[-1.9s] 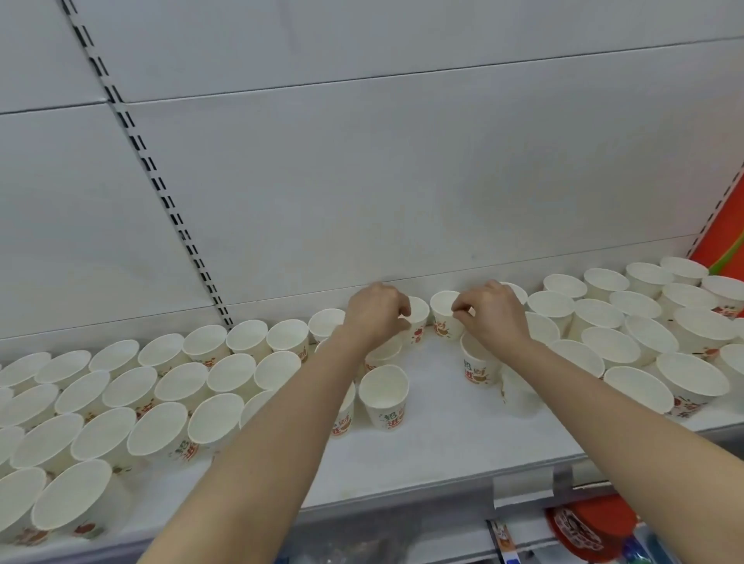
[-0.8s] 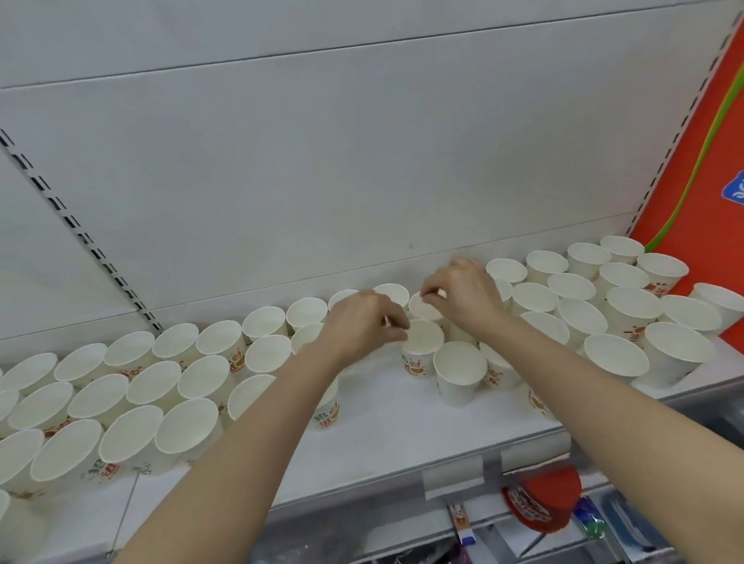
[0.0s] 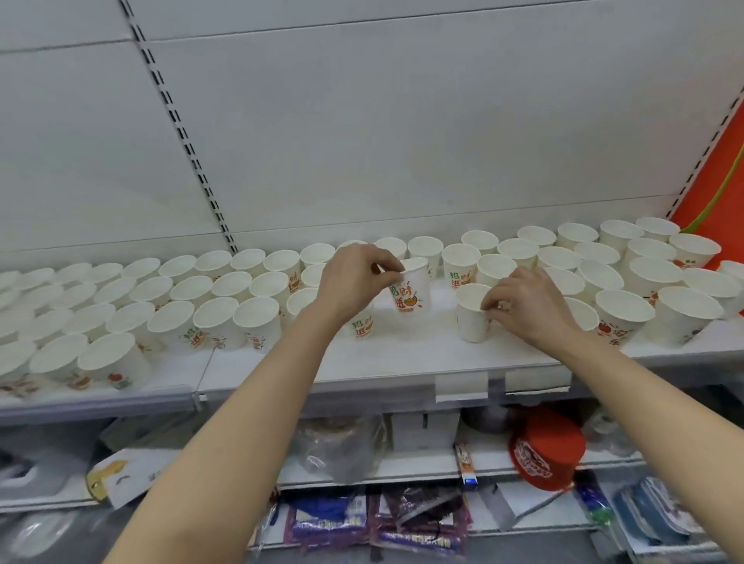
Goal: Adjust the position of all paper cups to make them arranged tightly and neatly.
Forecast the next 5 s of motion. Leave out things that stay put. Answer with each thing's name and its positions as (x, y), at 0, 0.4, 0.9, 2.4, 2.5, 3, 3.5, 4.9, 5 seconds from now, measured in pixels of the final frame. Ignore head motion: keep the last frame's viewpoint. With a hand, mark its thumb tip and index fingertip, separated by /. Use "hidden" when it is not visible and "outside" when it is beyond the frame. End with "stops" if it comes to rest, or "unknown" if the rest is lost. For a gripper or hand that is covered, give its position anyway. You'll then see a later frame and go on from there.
white printed paper cup: (409, 285) (317, 318) (172, 352) (142, 364) (140, 363) (109, 366) stops
white printed paper cup: (472, 312) (377, 340) (253, 351) (187, 363) (185, 362) (161, 359) stops
white printed paper cup: (516, 305) (516, 305) (516, 305) (516, 305) (516, 305) (516, 305) (516, 305) (280, 350) (261, 348)
white printed paper cup: (582, 316) (582, 316) (582, 316) (582, 316) (582, 316) (582, 316) (582, 316) (363, 344) (342, 340)
left hand: (400, 276)/(403, 274) (297, 314)/(296, 309) (155, 351)/(152, 349) (155, 364)/(156, 360) (156, 365)/(159, 353) (286, 357)/(286, 350) (494, 327)/(497, 324) (281, 336)/(280, 333) (267, 339)/(264, 337)
right hand: (489, 316)/(486, 311) (376, 333)/(381, 333) (241, 355)/(252, 355) (203, 356)/(205, 355) (200, 357)/(201, 352) (321, 371)/(335, 365) (546, 361)/(552, 354) (383, 341)/(383, 339) (364, 338)/(364, 337)

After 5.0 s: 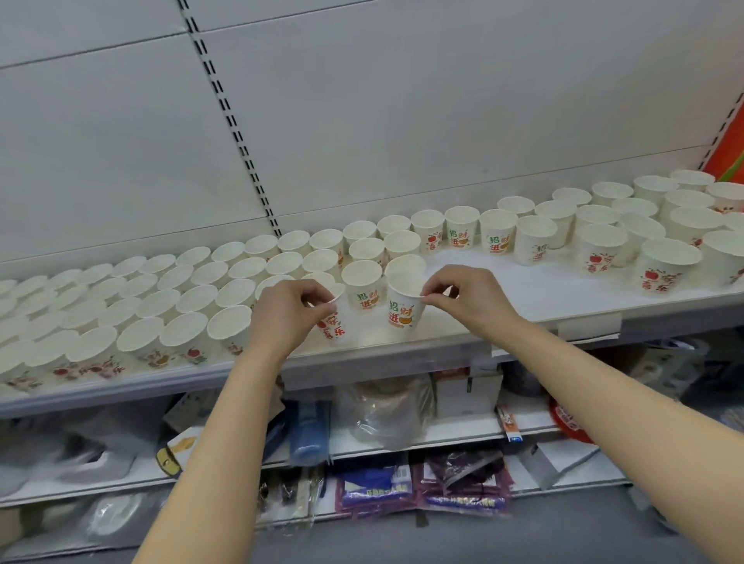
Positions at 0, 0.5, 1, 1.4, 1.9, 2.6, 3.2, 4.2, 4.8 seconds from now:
white printed paper cup: (406, 300) (371, 313) (358, 312) (362, 313) hidden hidden hidden hidden hidden
white printed paper cup: (498, 230) (498, 230) (498, 230) (498, 230) (498, 230) (468, 243) (440, 255) (416, 256) (416, 256)
white printed paper cup: (534, 238) (534, 238) (534, 238) (534, 238) (531, 235) (517, 241) (475, 245) (501, 237) (501, 237)
white printed paper cup: (556, 220) (556, 220) (556, 220) (556, 220) (556, 220) (556, 220) (556, 220) (554, 219) (543, 212)
left hand: (335, 305)/(333, 303) (327, 316)/(326, 315) (330, 324)/(325, 321) (355, 288)/(353, 284) (484, 225)/(487, 218) (467, 227)/(470, 226) (443, 247)/(442, 247) (517, 214)/(517, 208) (502, 218)/(501, 207)
right hand: (425, 298)/(425, 297) (391, 306)/(391, 306) (366, 327)/(370, 315) (391, 299)/(393, 294) (535, 249)/(536, 235) (534, 231)/(533, 230) (468, 245)/(474, 239) (555, 219)/(549, 209) (536, 211)/(537, 209)

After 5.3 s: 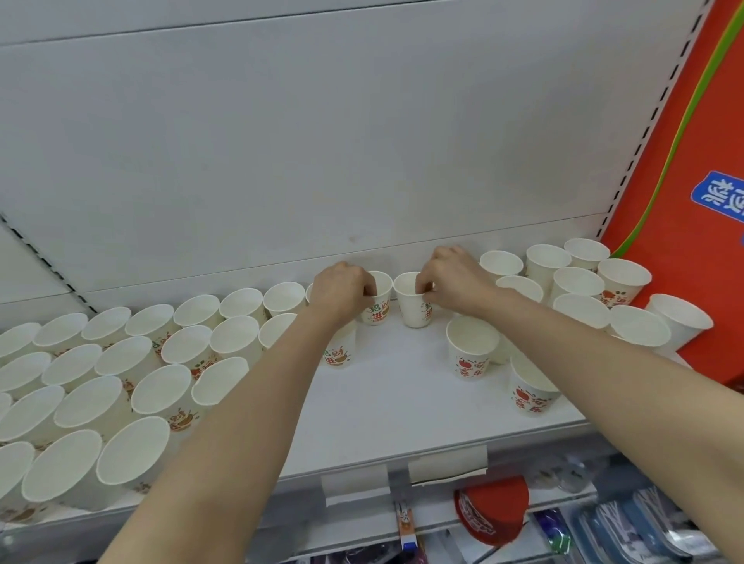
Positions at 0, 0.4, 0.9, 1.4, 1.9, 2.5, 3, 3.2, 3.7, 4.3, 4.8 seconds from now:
white printed paper cup: (472, 347) (472, 347) (448, 331) (392, 336) (395, 333) (392, 329) (386, 323) stops
white printed paper cup: (519, 328) (514, 331) (506, 336) (495, 339) (440, 340) (433, 322) stops
white printed paper cup: (534, 386) (534, 386) (534, 386) (534, 386) (534, 386) (534, 386) (534, 386) (537, 380) (444, 379) (285, 397) (284, 393)
white printed paper cup: (611, 368) (611, 368) (611, 368) (611, 368) (611, 368) (611, 368) (611, 368) (608, 373) (599, 366) (351, 392) (355, 387)
left hand: (367, 295)/(373, 294) (403, 290)/(405, 287) (446, 331)/(443, 329) (385, 335)/(392, 333) (396, 339)/(395, 327) (388, 327)/(389, 327) (541, 396)/(536, 375) (535, 389)/(529, 382) (441, 373)/(441, 369) (286, 398)/(287, 398) (284, 399)/(282, 395)
right hand: (428, 291)/(420, 294) (434, 277)/(432, 275) (510, 319)/(516, 318) (502, 323)/(511, 329) (441, 343)/(444, 319) (447, 324)/(445, 326) (557, 321)/(555, 319) (611, 349)/(610, 344) (609, 383)/(611, 378) (338, 405)/(347, 397) (369, 401)/(367, 389)

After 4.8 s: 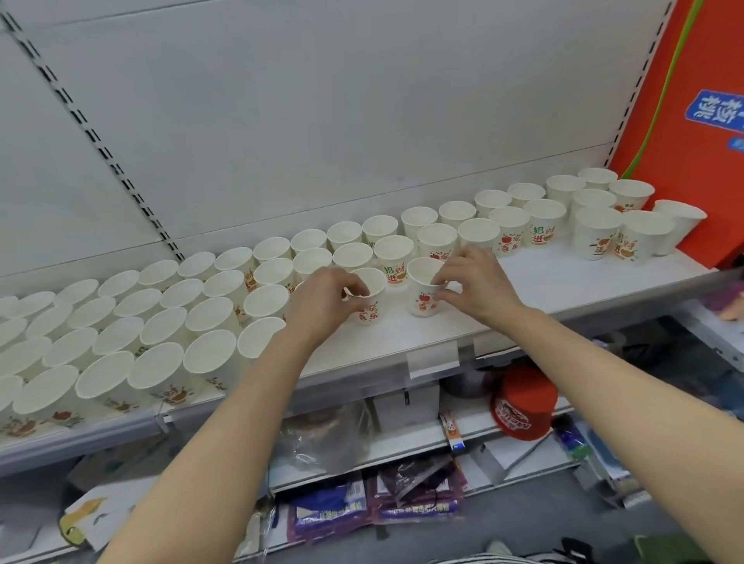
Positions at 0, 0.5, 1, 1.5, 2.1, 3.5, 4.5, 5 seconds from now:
white printed paper cup: (424, 286) (401, 285) (406, 280) stops
white printed paper cup: (509, 229) (509, 229) (509, 229) (516, 228) (515, 217) (323, 335) stops
white printed paper cup: (596, 231) (596, 231) (596, 231) (596, 231) (589, 230) (371, 326) stops
left hand: (369, 299)/(367, 295) (365, 294)/(363, 287) (409, 254)/(402, 247) (518, 225)/(515, 216) (507, 210)/(508, 211) (319, 342)/(316, 341) (549, 245)/(547, 248) (553, 222)/(553, 225)
right hand: (436, 296)/(435, 286) (405, 291)/(401, 286) (449, 263)/(453, 260) (615, 234)/(616, 223) (601, 230)/(597, 221) (373, 334)/(375, 329) (627, 282)/(630, 278) (676, 244)/(680, 235)

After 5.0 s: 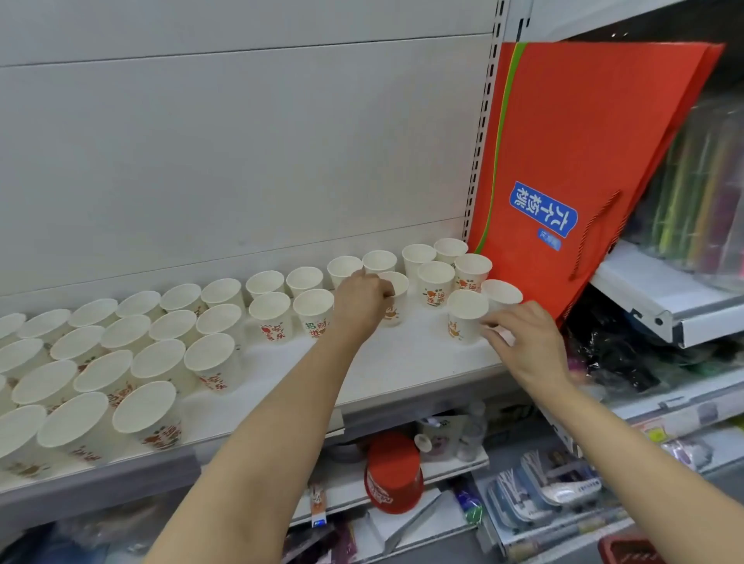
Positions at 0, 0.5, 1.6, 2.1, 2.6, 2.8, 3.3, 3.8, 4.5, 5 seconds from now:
white printed paper cup: (393, 298) (285, 355) (204, 417) (219, 415) (219, 415) hidden hidden hidden hidden hidden
white printed paper cup: (466, 315) (452, 316) (268, 360) (260, 350) (266, 343) (266, 343) (266, 343) (266, 343) (266, 343) hidden
white printed paper cup: (435, 283) (435, 283) (435, 283) (435, 283) (435, 283) (435, 283) (435, 283) (435, 283) (437, 283) (379, 289)
white printed paper cup: (501, 298) (501, 298) (501, 298) (501, 298) (501, 298) (501, 298) (501, 298) (501, 298) (488, 305) (470, 303)
left hand: (386, 297)/(389, 299) (281, 354)/(282, 353) (261, 361)/(262, 339) (263, 347)/(266, 344) (278, 334)/(274, 328) (300, 301)/(299, 304) (358, 276)/(350, 267) (348, 275)/(344, 274) (431, 280)/(432, 282) (377, 285)/(375, 280)
right hand: (485, 330)/(487, 321) (459, 319)/(459, 319) (285, 366)/(284, 363) (336, 320)/(330, 305) (349, 288)/(349, 288) (382, 274)/(380, 269) (392, 278)/(390, 277) (379, 282)/(379, 278) (495, 309)/(497, 298) (474, 309)/(477, 304)

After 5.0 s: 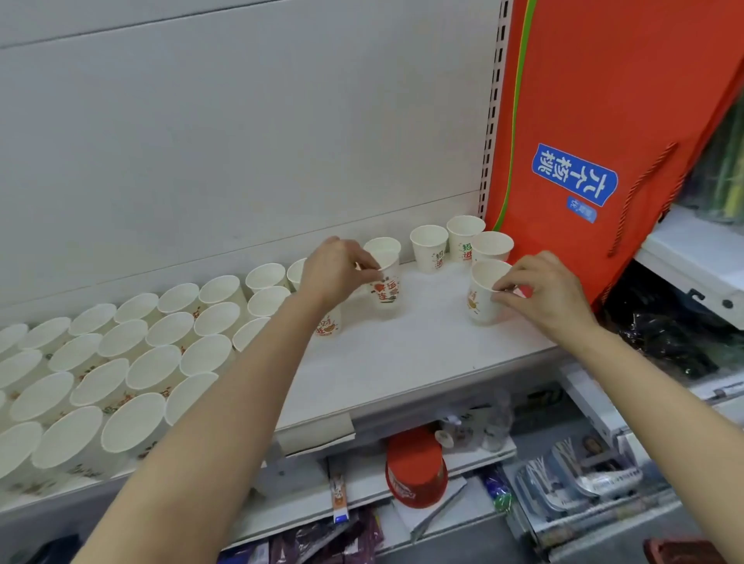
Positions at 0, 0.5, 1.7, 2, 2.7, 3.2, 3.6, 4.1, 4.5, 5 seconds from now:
white printed paper cup: (385, 279) (362, 295) (342, 283) (314, 307) stops
white printed paper cup: (489, 291) (407, 298) (376, 273) (358, 294) stops
white printed paper cup: (429, 248) (429, 248) (429, 248) (429, 248) (442, 254) (386, 254) (325, 332) (312, 345) (316, 346) (317, 352)
white printed paper cup: (492, 248) (492, 248) (492, 248) (492, 248) (489, 254) (428, 281) (375, 328) (361, 338) (365, 334) (361, 328)
left hand: (383, 275)/(380, 270) (363, 300)/(361, 291) (354, 289)/(354, 289) (370, 279)/(360, 272) (432, 234)/(436, 236) (365, 245)/(364, 248) (306, 329)/(303, 332) (322, 355)/(307, 343) (317, 349)/(307, 348) (349, 290)/(342, 286)
right hand: (494, 297)/(497, 290) (404, 293)/(407, 282) (405, 284)/(399, 282) (426, 273)/(427, 263) (498, 262)/(499, 258) (433, 284)/(435, 280) (376, 336)/(380, 331) (362, 349)/(365, 328) (375, 341)/(375, 335) (382, 301)/(389, 297)

